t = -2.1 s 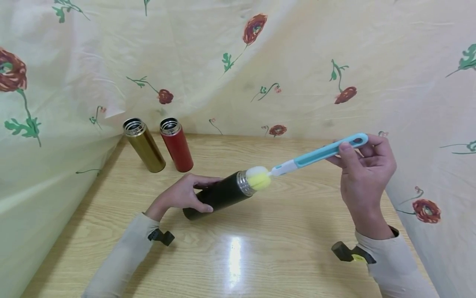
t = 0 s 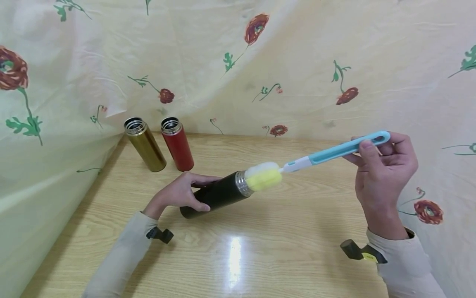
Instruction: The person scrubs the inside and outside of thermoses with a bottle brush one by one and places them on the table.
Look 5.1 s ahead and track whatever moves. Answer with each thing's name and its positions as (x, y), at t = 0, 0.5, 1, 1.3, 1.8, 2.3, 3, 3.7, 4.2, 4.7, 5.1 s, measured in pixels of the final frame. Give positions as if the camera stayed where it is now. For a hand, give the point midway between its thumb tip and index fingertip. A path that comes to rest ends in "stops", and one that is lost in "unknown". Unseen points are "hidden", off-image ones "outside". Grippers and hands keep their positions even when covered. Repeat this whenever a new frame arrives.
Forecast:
black thermos: (216, 195) (211, 192) (216, 187) (220, 185) (222, 186) (227, 186) (228, 186) (223, 177) stops
bottle brush with yellow sponge head and blue handle: (309, 161) (328, 154) (332, 150) (333, 148) (330, 141) (308, 136) (292, 140) (287, 170) (285, 192) (284, 197) (285, 185)
left hand: (224, 193) (216, 191) (220, 184) (223, 183) (227, 182) (231, 182) (231, 179) (226, 173) stops
right hand: (376, 139) (402, 132) (407, 133) (406, 131) (403, 125) (372, 126) (348, 132) (339, 156) (334, 175) (333, 177) (334, 169)

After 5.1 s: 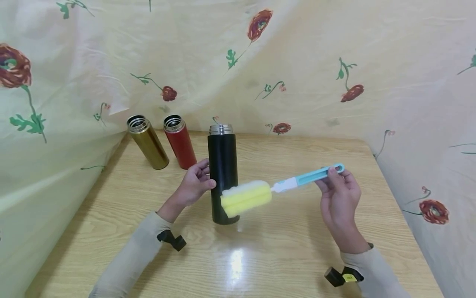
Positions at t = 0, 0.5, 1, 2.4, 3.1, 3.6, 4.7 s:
black thermos: (224, 174) (226, 179) (228, 184) (231, 186) (233, 186) (231, 183) (226, 178)
bottle brush with yellow sponge head and blue handle: (288, 184) (290, 166) (292, 153) (293, 150) (298, 137) (293, 150) (284, 202)
left hand: (226, 169) (228, 175) (234, 178) (236, 184) (236, 181) (233, 179) (229, 173)
right hand: (338, 168) (341, 152) (345, 142) (347, 140) (354, 130) (346, 142) (327, 181)

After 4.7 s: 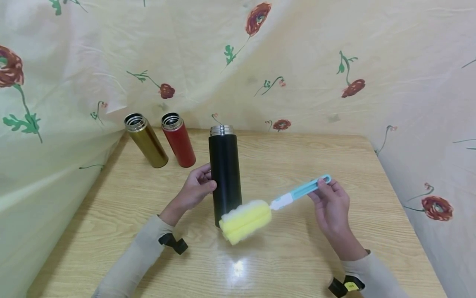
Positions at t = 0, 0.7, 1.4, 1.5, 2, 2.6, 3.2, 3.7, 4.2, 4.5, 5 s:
black thermos: (225, 176) (225, 179) (228, 184) (228, 184) (229, 183) (230, 178) (228, 178) (228, 180) (230, 182) stops
bottle brush with yellow sponge head and blue handle: (283, 200) (282, 190) (287, 157) (289, 153) (293, 136) (288, 143) (285, 157) (287, 157) (288, 153) (287, 154) (291, 148)
left hand: (228, 172) (226, 176) (230, 179) (230, 179) (231, 180) (232, 173) (230, 172) (231, 175) (234, 176) (232, 178) (235, 180)
right hand: (328, 179) (324, 170) (334, 146) (337, 143) (349, 128) (344, 138) (337, 152) (339, 149) (340, 146) (339, 146) (343, 142)

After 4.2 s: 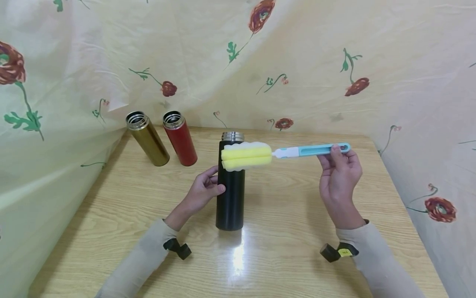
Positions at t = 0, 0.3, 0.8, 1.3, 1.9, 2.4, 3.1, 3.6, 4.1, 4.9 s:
bottle brush with yellow sponge head and blue handle: (290, 152) (290, 153) (294, 148) (296, 139) (289, 155) (289, 170) (287, 200) (287, 202) (291, 185) (293, 148)
right hand: (343, 145) (343, 145) (347, 142) (349, 134) (340, 149) (339, 162) (337, 184) (339, 186) (345, 172) (348, 142)

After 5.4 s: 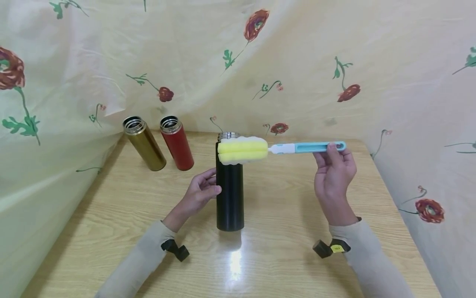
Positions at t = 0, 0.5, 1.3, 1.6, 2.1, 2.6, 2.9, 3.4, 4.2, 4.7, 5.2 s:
black thermos: (230, 181) (228, 175) (224, 159) stops
bottle brush with yellow sponge head and blue handle: (286, 148) (283, 168) (278, 215) (273, 211) (271, 207) (272, 208) (268, 207) (270, 209) (270, 209) (268, 207) (272, 210)
left hand: (232, 178) (229, 172) (226, 157) stops
right hand: (340, 143) (335, 160) (326, 196) (322, 197) (323, 196) (324, 197) (319, 196) (323, 198) (323, 198) (321, 197) (326, 200)

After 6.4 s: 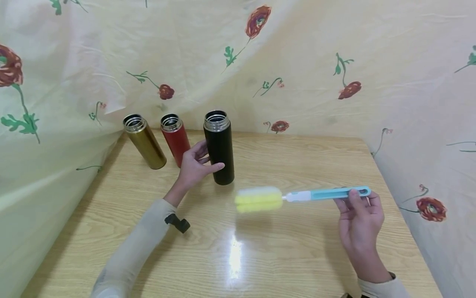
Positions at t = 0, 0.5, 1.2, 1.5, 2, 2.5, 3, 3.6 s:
bottle brush with yellow sponge head and blue handle: (303, 196) (314, 189) (319, 182) (322, 181) (326, 171) (330, 167) (334, 166) (338, 166)
left hand: (225, 151) (227, 145) stops
right hand: (363, 190) (374, 186) (383, 181) (385, 182) (387, 185) stops

